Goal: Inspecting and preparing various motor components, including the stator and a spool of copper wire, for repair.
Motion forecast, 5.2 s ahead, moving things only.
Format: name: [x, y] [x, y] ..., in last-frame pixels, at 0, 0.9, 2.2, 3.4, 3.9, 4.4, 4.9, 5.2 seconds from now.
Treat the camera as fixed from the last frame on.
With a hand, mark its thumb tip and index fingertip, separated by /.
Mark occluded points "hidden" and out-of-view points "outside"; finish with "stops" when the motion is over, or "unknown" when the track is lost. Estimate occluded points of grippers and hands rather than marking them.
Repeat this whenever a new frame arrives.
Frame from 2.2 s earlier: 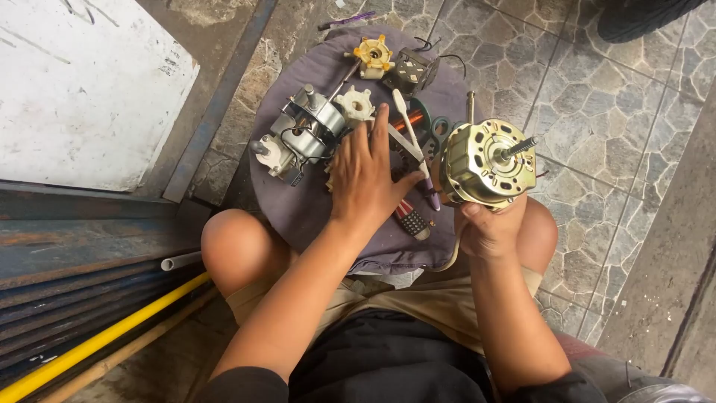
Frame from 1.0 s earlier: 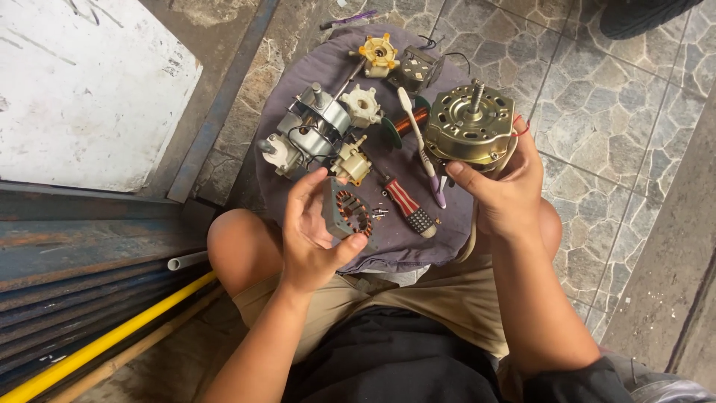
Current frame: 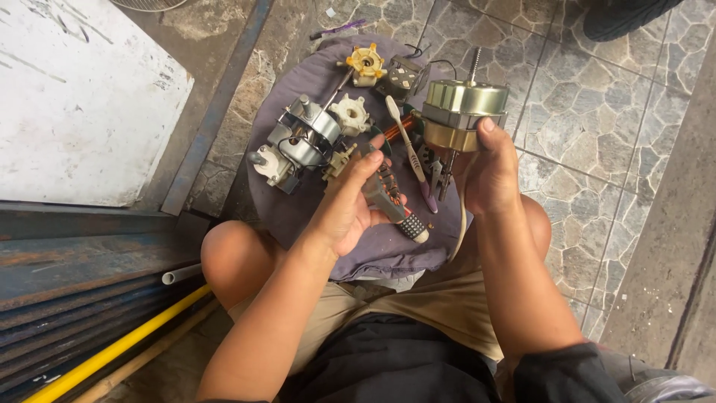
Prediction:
brass-coloured fan motor: [463, 116] [440, 119] [447, 160] [469, 168] [483, 159] [488, 134] [384, 157] [382, 151]
square stator with copper windings: [386, 188] [395, 183] [397, 192] [354, 187] [345, 195] [319, 217] [299, 253] [305, 252]
green spool of copper wire: [399, 128] [399, 128] [394, 123] [361, 127] [339, 122] [325, 142] [310, 176] [318, 176]
left hand: [378, 154]/[380, 138] [396, 153]/[396, 151] [401, 175]/[368, 139] [329, 172]/[339, 140] [317, 189]/[317, 142] [281, 215]/[298, 159] [260, 256]/[288, 191] [265, 251]/[296, 189]
right hand: [493, 121]/[457, 102] [464, 133]/[446, 109] [480, 179]/[452, 147] [515, 179]/[474, 143] [528, 166]/[464, 132] [539, 139]/[484, 114] [371, 182]/[410, 135] [368, 172]/[411, 129]

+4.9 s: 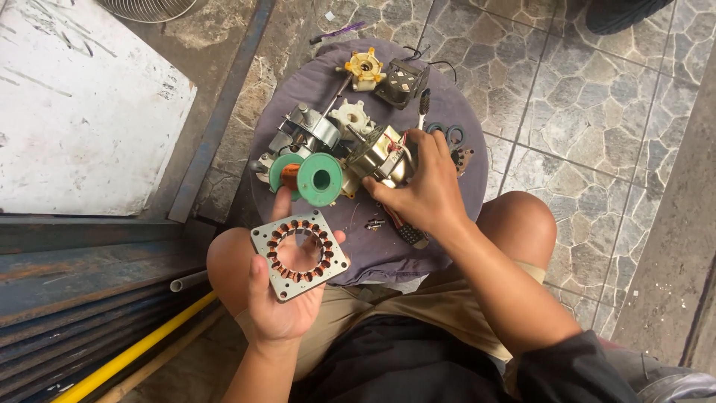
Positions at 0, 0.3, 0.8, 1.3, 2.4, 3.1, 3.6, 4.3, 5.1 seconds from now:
brass-coloured fan motor: [383, 157] [380, 151] [379, 149] [383, 141] [379, 133] stops
square stator with copper windings: [300, 254] [306, 253] [310, 249] [321, 245] [339, 247] [339, 242] [343, 242] [325, 250] [297, 270]
green spool of copper wire: [305, 178] [314, 177] [320, 179] [333, 180] [354, 188] [354, 185] [350, 181] [341, 202] [315, 224]
cream and yellow plastic gearbox: [349, 181] [349, 181] [349, 181] [349, 181] [349, 181] [349, 181] [349, 181] [349, 181] [332, 170]
left hand: [261, 258]/[287, 194] [267, 253]/[295, 191] [270, 249]/[303, 191] [283, 241]/[318, 190] [305, 243]/[335, 200] [305, 237]/[336, 198] [323, 242]/[328, 187] [302, 254]/[325, 197] [264, 273]/[297, 217]
right hand: [371, 182]/[408, 134] [368, 172]/[409, 128] [362, 185]/[408, 121] [396, 179]/[415, 141] [420, 185]/[429, 155] [433, 202]/[442, 178] [363, 209]/[367, 162] [356, 228]/[359, 192] [339, 194]/[328, 179]

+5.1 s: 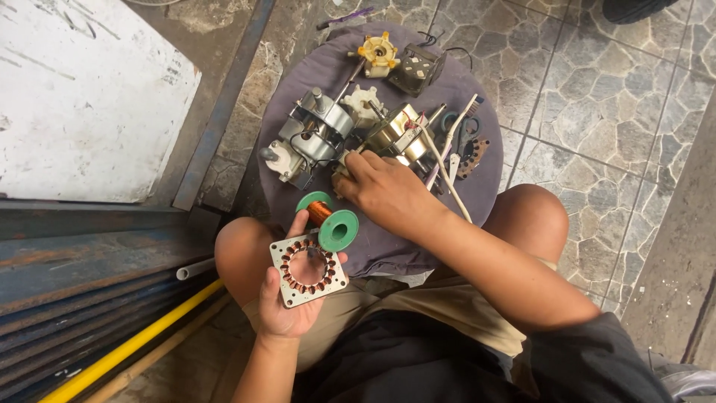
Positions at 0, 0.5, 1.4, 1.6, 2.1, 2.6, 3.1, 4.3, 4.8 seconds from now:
square stator with copper windings: [308, 268] [303, 270] [332, 242] [334, 236] [333, 226] [332, 220] [327, 207] [343, 188] [346, 203]
green spool of copper wire: [327, 221] [322, 223] [350, 200] [350, 194] [344, 182] [405, 153] [445, 186] [378, 201] [379, 205]
cream and yellow plastic gearbox: [346, 166] [339, 173] [434, 95] [436, 90] stops
left hand: [275, 271]/[308, 212] [268, 272]/[303, 214] [304, 240]/[330, 194] [305, 233]/[329, 191] [313, 223]/[319, 177] [309, 224]/[323, 172] [274, 205]/[320, 185] [333, 205]/[338, 194] [326, 193]/[261, 160]
right hand: [350, 189]/[339, 174] [351, 178]/[349, 161] [439, 99]/[438, 86] [435, 99]/[437, 66] [379, 197]/[386, 160] [415, 188]/[427, 156] [417, 211]/[415, 180] [358, 202]/[371, 146] [381, 205]/[371, 176]

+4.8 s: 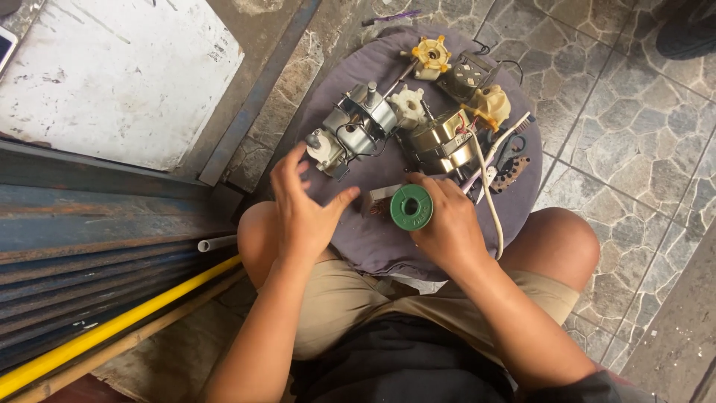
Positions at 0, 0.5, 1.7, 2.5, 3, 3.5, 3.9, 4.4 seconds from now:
square stator with copper windings: [378, 200] [364, 176] [384, 201] [380, 173] [374, 163] [366, 160] [368, 158] [377, 152]
green spool of copper wire: [411, 207] [390, 175] [415, 206] [412, 179] [396, 168] [383, 167] stops
silver fan motor with white gearbox: [356, 124] [359, 108] [348, 117] [380, 108] [385, 104] [384, 103] [390, 102] [391, 103]
left hand: [359, 187]/[301, 145] [337, 155]/[309, 113] [339, 154]/[306, 129] [365, 147]/[340, 108] [371, 149]/[348, 91] [358, 155]/[345, 86] [360, 150]/[358, 78] [365, 154]/[358, 78]
right hand: [412, 207]/[408, 176] [398, 174]/[400, 153] [421, 201]/[420, 177] [422, 179]/[426, 159] [416, 174]/[416, 153] [406, 175]/[407, 157] [405, 147]/[410, 150] [409, 137]/[410, 135]

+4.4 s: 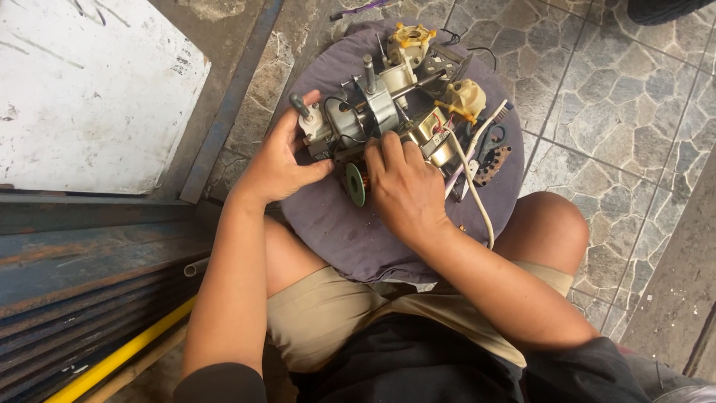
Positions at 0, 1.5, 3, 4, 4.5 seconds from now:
square stator with copper windings: [348, 166] [360, 169] [380, 168] stops
green spool of copper wire: [357, 184] [421, 162] [506, 202] [511, 149] [516, 151]
silver fan motor with white gearbox: [356, 114] [339, 139] stops
left hand: [337, 168]/[319, 92] [339, 185]/[326, 172] [289, 114]/[267, 89] [292, 174]/[261, 153] [288, 200]/[249, 187]
right hand: [376, 148]/[377, 146] [400, 178]/[436, 114] [477, 172]/[485, 161] [468, 137]/[472, 118] [473, 139]/[479, 107]

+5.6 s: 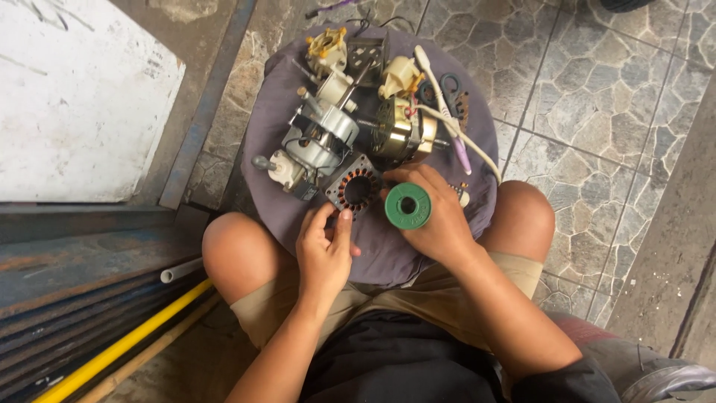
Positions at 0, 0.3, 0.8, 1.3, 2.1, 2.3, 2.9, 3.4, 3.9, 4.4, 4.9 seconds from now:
green spool of copper wire: [407, 206] [402, 206] [408, 204] [411, 204] [409, 211] [444, 198] [352, 257] [328, 256] [298, 225] [314, 223] [327, 233]
left hand: [344, 215]/[342, 206] [345, 216]/[343, 204] [344, 205]/[339, 192] [342, 194]/[336, 182] [342, 199]/[338, 190] [339, 222]/[330, 200] [355, 274]/[369, 245] [303, 255]/[362, 250] [323, 242]/[322, 200] [340, 237]/[339, 215] [342, 247]/[347, 213]
right hand: [380, 194]/[385, 176] [388, 206]/[385, 175] [392, 215]/[393, 171] [384, 204]/[392, 165] [383, 212]/[393, 169] [401, 207]/[417, 174] [400, 262]/[386, 228] [390, 217]/[381, 213] [430, 212]/[427, 211] [428, 228]/[429, 213] [424, 214]/[425, 209]

